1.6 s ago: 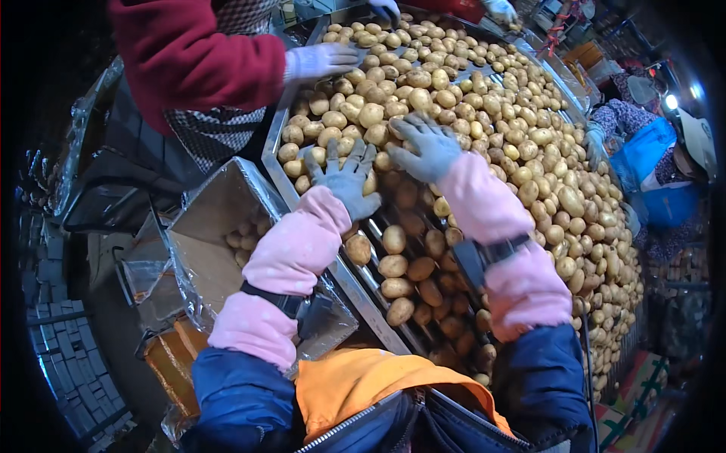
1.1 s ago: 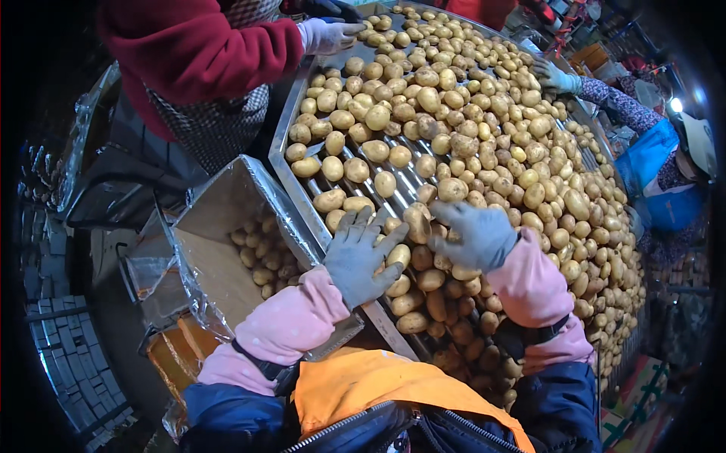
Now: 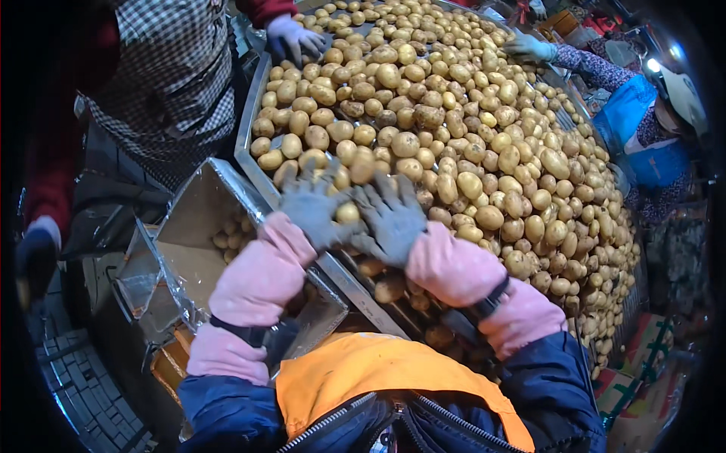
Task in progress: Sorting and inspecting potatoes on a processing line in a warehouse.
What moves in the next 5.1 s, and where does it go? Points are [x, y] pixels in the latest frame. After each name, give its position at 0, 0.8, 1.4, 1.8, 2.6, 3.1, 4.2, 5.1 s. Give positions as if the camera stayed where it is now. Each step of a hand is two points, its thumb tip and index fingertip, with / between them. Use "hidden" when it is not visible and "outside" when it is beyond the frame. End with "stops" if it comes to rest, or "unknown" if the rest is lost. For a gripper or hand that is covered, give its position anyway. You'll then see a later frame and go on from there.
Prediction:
handful of small potatoes: hidden hidden hidden hidden [407, 236] [377, 260] [397, 228] [400, 235]
left hand: [359, 231]/[354, 190] [389, 241]/[391, 203] [354, 184]/[361, 165] [416, 155]/[407, 143] [388, 223]/[409, 214] [373, 239]/[403, 239] [375, 213]/[402, 198] [386, 225]/[407, 208]
right hand: [356, 244]/[365, 191] [401, 240]/[406, 191] [435, 174]/[433, 163] [424, 150]/[425, 138] [464, 226]/[457, 211] [416, 190]/[419, 182] [459, 168]/[470, 149] [423, 163]/[415, 140]

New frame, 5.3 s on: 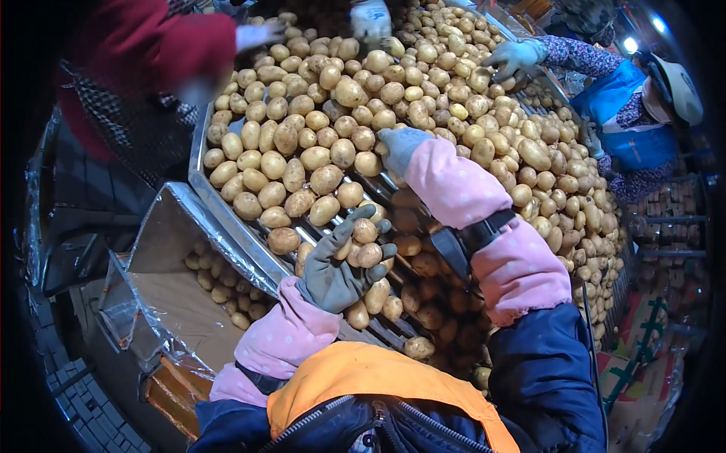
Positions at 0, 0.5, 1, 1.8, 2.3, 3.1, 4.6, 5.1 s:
handful of small potatoes: [362, 243] [352, 246] [306, 283] hidden hidden hidden hidden hidden
large yellow potato: hidden hidden hidden [377, 212] [377, 212] [377, 212] [347, 315] [175, 421]
left hand: [342, 232]/[370, 211] [339, 223]/[369, 211] [277, 254]/[297, 246] [179, 270]/[169, 243] [314, 219]/[318, 197] [394, 321]/[404, 303] [319, 285]/[361, 282] [164, 423]/[160, 406]
right hand: [388, 159]/[381, 139] [355, 269]/[356, 221] [399, 243]/[399, 204] [427, 314]/[442, 265] [413, 301]/[411, 270] [428, 314]/[458, 261] [425, 261]/[423, 233] [444, 269]/[439, 244]

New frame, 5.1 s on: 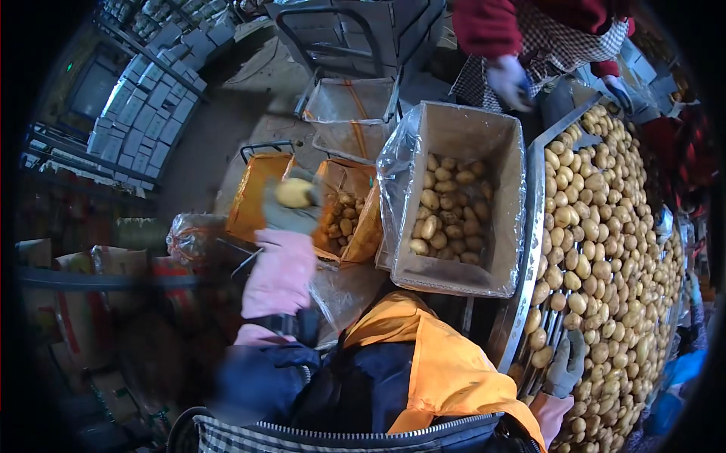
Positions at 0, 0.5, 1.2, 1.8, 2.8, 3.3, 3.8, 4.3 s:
tan potato: hidden hidden [561, 322] [553, 344] hidden hidden hidden hidden
round tan potato: hidden hidden [554, 376] [561, 362] hidden hidden hidden hidden
blemished brown potato: hidden [529, 372] [529, 372] hidden [506, 366] [514, 264] hidden hidden
pale oval potato: hidden hidden hidden hidden hidden hidden [533, 397] [619, 315]
left hand: [268, 181]/[291, 172] [499, 253]/[512, 238] [571, 318]/[573, 319] [565, 345]/[571, 348] [523, 274]/[534, 250] [532, 252]/[539, 269] [561, 296]/[586, 294] [550, 344]/[566, 333]
right hand: [568, 347]/[578, 332] [545, 401]/[554, 396] [537, 377]/[563, 364] [575, 360]/[570, 340] [496, 385]/[522, 368] [557, 393]/[566, 387] [529, 397]/[538, 389] [618, 314]/[619, 295]

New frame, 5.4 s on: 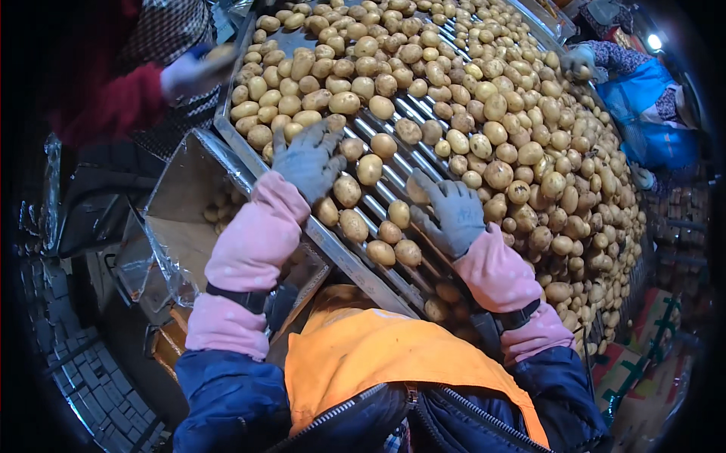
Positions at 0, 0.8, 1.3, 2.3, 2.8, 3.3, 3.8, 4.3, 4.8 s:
handful of potatoes: hidden hidden hidden hidden hidden hidden hidden [512, 251] [509, 234]
left hand: [338, 163]/[337, 131] [338, 174]/[318, 129] [331, 102]/[319, 68] [321, 157]/[314, 150] [399, 222]/[406, 190] [388, 228]/[394, 193] [396, 278]/[402, 264] [418, 252]/[441, 234] [415, 248]/[429, 233]
right hand: [415, 214]/[413, 178] [364, 131]/[352, 96] [365, 57]/[348, 35] [339, 200]/[334, 158] [464, 110]/[481, 101] [445, 267]/[452, 228] [386, 200]/[389, 181] [529, 217]/[514, 209] [449, 239]/[448, 229]

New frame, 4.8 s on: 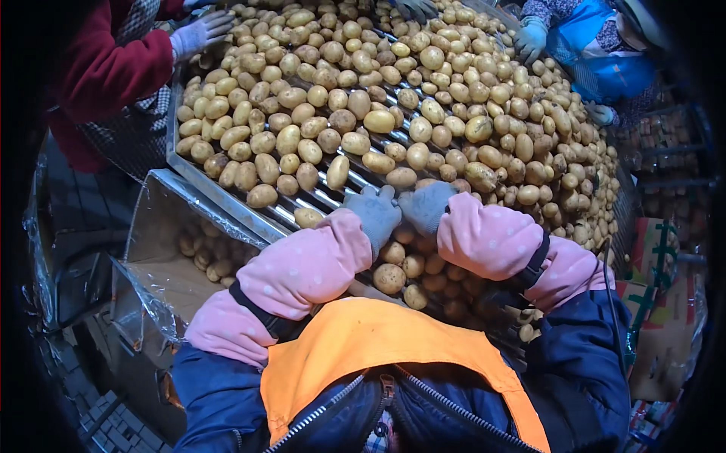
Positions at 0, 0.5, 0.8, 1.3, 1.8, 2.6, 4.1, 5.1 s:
handful of small potatoes: hidden [323, 169] hidden hidden hidden [220, 363] hidden hidden
handful of potatoes: [466, 196] [457, 179] hidden hidden hidden [178, 285] hidden hidden
left hand: [381, 234]/[392, 216] [315, 155]/[335, 143] [374, 149]/[371, 139] [367, 141]/[364, 133] [368, 167]/[369, 160] [223, 360]/[216, 351] [291, 175]/[293, 155] [389, 255]/[378, 256]
right hand: [413, 217]/[410, 208] [460, 151]/[436, 154] [407, 120]/[392, 108] [389, 117]/[392, 98] [372, 113]/[369, 95] [170, 293]/[172, 281] [345, 205]/[338, 169] [165, 294]/[148, 226]

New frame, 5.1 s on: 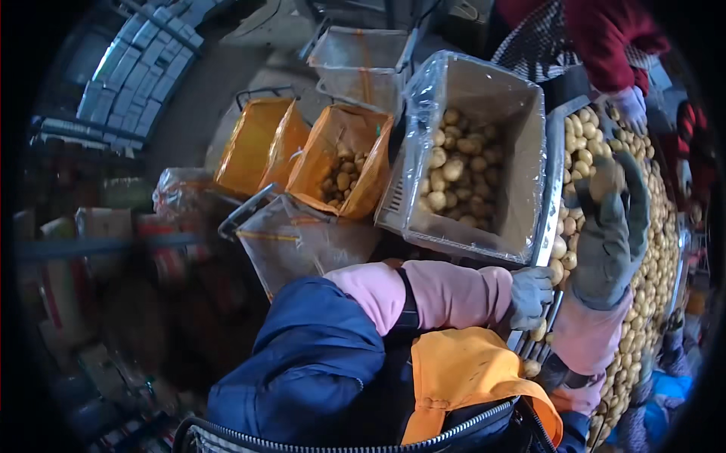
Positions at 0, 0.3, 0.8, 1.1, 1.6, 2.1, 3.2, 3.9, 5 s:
left hand: [535, 328]/[533, 320] [543, 336]/[552, 324] [556, 266]/[575, 247] [582, 180]/[589, 172] [532, 275]/[545, 271] [532, 286]/[546, 281] [560, 213]/[563, 213] [539, 281]/[559, 265] [597, 152]/[601, 134]
right hand: [610, 189]/[614, 158] [544, 228]/[535, 216] [508, 354]/[542, 335] [583, 295]/[599, 284] [607, 254]/[609, 235] [575, 211]/[583, 202] [547, 274]/[567, 249] [568, 214]/[588, 198] [591, 311]/[611, 300]

